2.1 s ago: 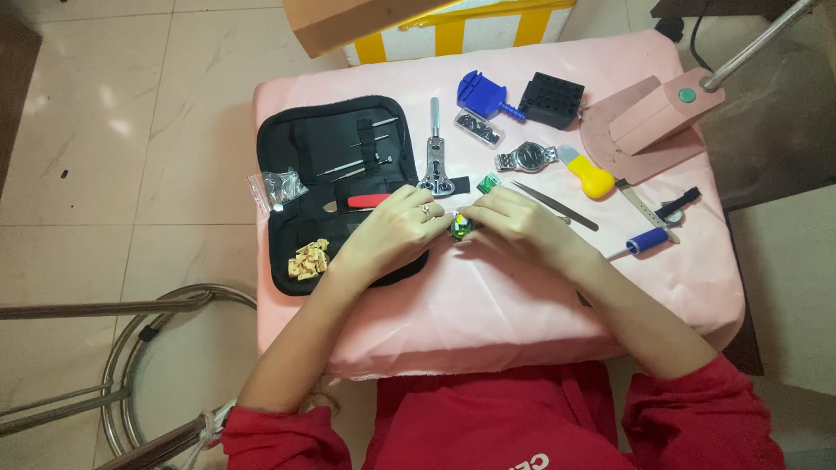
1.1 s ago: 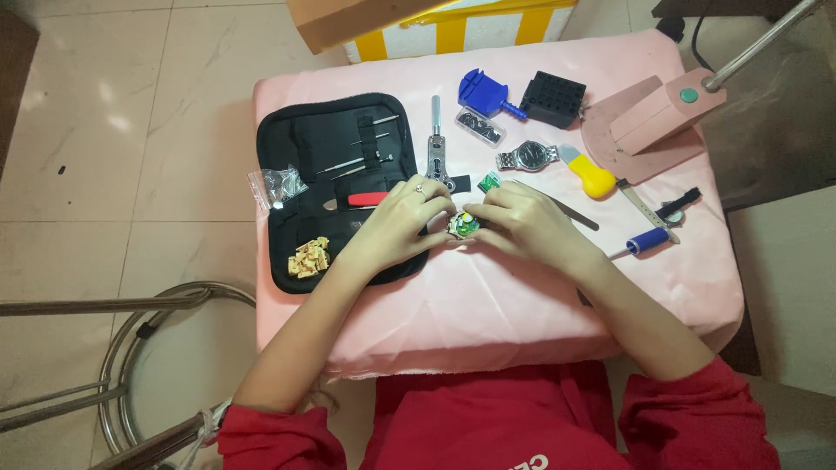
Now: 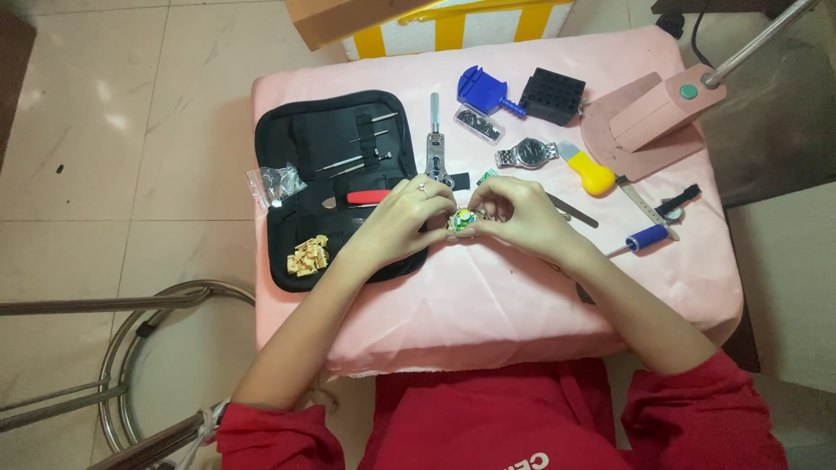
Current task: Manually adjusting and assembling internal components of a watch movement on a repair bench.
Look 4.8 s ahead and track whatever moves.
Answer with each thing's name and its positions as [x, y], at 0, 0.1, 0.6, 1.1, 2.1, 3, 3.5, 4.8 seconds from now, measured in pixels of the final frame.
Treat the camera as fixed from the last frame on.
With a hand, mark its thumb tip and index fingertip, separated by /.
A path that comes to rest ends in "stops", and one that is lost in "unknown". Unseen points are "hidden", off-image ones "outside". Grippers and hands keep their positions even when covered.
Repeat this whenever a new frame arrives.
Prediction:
right hand: [465, 231]/[472, 206] [467, 231]/[473, 206] [481, 220]/[483, 203] [474, 224]/[480, 210] [471, 217]/[472, 206] [474, 196]/[475, 198] [486, 223]/[478, 207] [480, 217]/[480, 205]

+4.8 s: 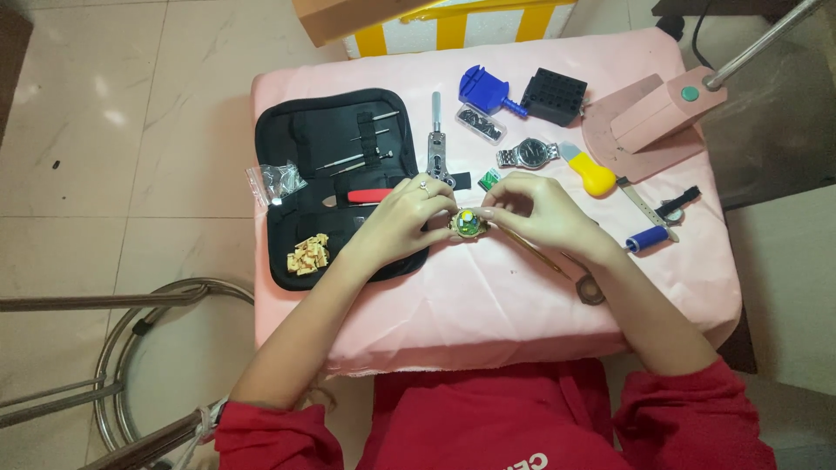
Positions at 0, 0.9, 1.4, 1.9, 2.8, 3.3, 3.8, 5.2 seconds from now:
right hand: [482, 216]/[482, 204] [470, 214]/[484, 210] [468, 212]/[481, 208] [476, 211]/[476, 200] [473, 234]/[472, 211] stops

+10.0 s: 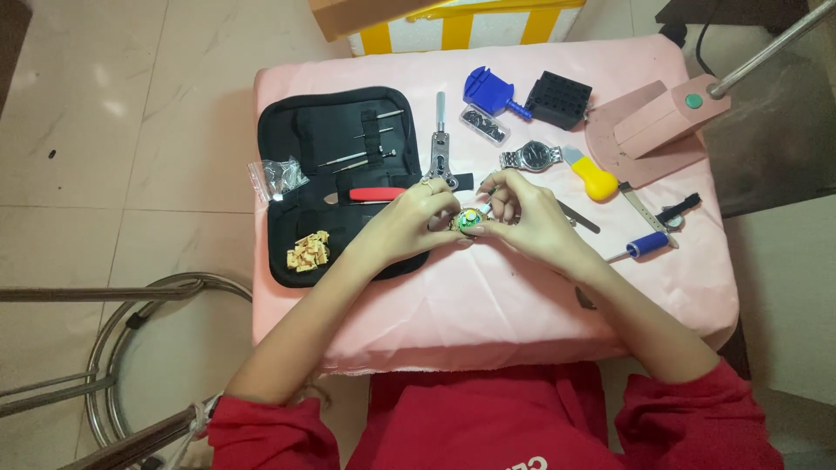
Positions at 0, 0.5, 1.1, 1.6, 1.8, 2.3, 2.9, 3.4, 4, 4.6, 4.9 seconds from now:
dark metal tweezers: [568, 211] [568, 211] [568, 211] [568, 211] [568, 211] [559, 202] [553, 188] [529, 230] [524, 229] stops
left hand: [463, 240]/[458, 215] [467, 235]/[474, 213] [465, 233]/[468, 214] [465, 233]/[474, 209] [467, 237]/[475, 209] [470, 233]/[474, 212] stops
right hand: [473, 232]/[482, 192] [471, 232]/[482, 187] [474, 226]/[483, 186] [526, 215]/[529, 201] [535, 221]/[535, 204] [556, 212]/[552, 196] [544, 192]/[547, 183] [518, 232]/[516, 224] [518, 235]/[508, 223] [512, 227]/[509, 221] [509, 223]/[509, 220]

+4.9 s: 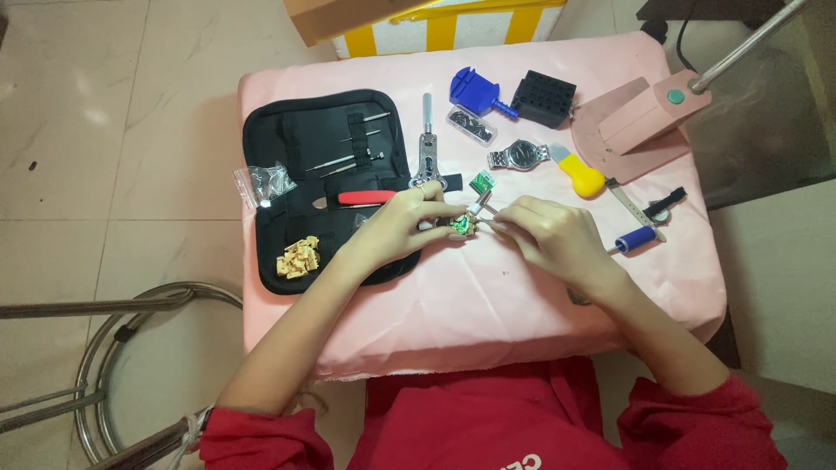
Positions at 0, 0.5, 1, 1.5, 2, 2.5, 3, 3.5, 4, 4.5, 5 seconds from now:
dark metal tweezers: [508, 226] [508, 226] [530, 214] hidden hidden hidden [602, 234] stops
left hand: [460, 237]/[463, 216] [461, 236]/[465, 217] [459, 229]/[461, 208] [462, 237]/[469, 208] [463, 228]/[468, 180] [448, 224]/[455, 206] [447, 223]/[448, 216] [462, 218]/[467, 211] [467, 219]/[462, 216] [473, 206]/[472, 199] [469, 205]/[475, 203]
right hand: [498, 223]/[498, 220] [498, 224]/[498, 220] [523, 216]/[520, 198] [480, 228]/[479, 212] [469, 230]/[468, 199] [472, 224]/[470, 200] [469, 225]/[463, 202] [473, 232]/[471, 206] [461, 239]/[461, 215] [468, 222]/[472, 194] [471, 225]/[471, 202]

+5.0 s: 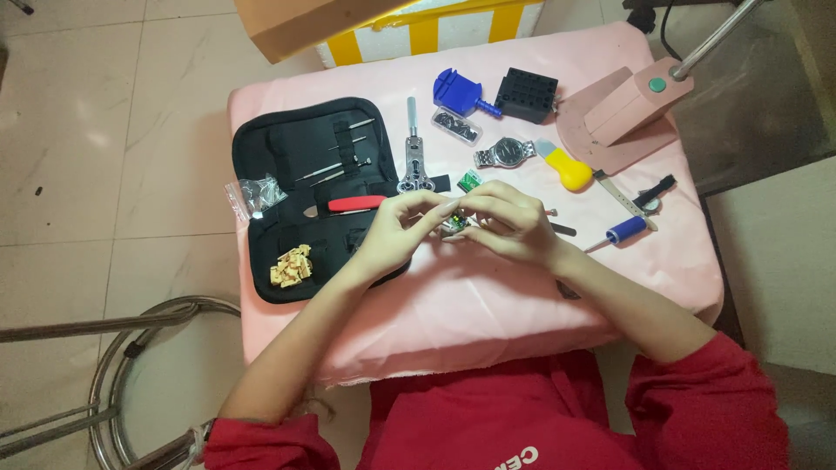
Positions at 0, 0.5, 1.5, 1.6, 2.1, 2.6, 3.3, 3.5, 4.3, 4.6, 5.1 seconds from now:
green watch movement: [458, 222] [470, 209] [469, 207] [468, 206] [455, 224] [451, 228] stops
left hand: [455, 205]/[461, 202] [446, 250]/[445, 201] [442, 238]/[444, 199] [441, 240]/[444, 199] [441, 249]/[444, 210] stops
right hand: [458, 225]/[456, 202] [462, 220]/[464, 191] [466, 219]/[463, 197] [465, 219]/[460, 191] [459, 229]/[455, 210] [452, 235]/[448, 216] stops

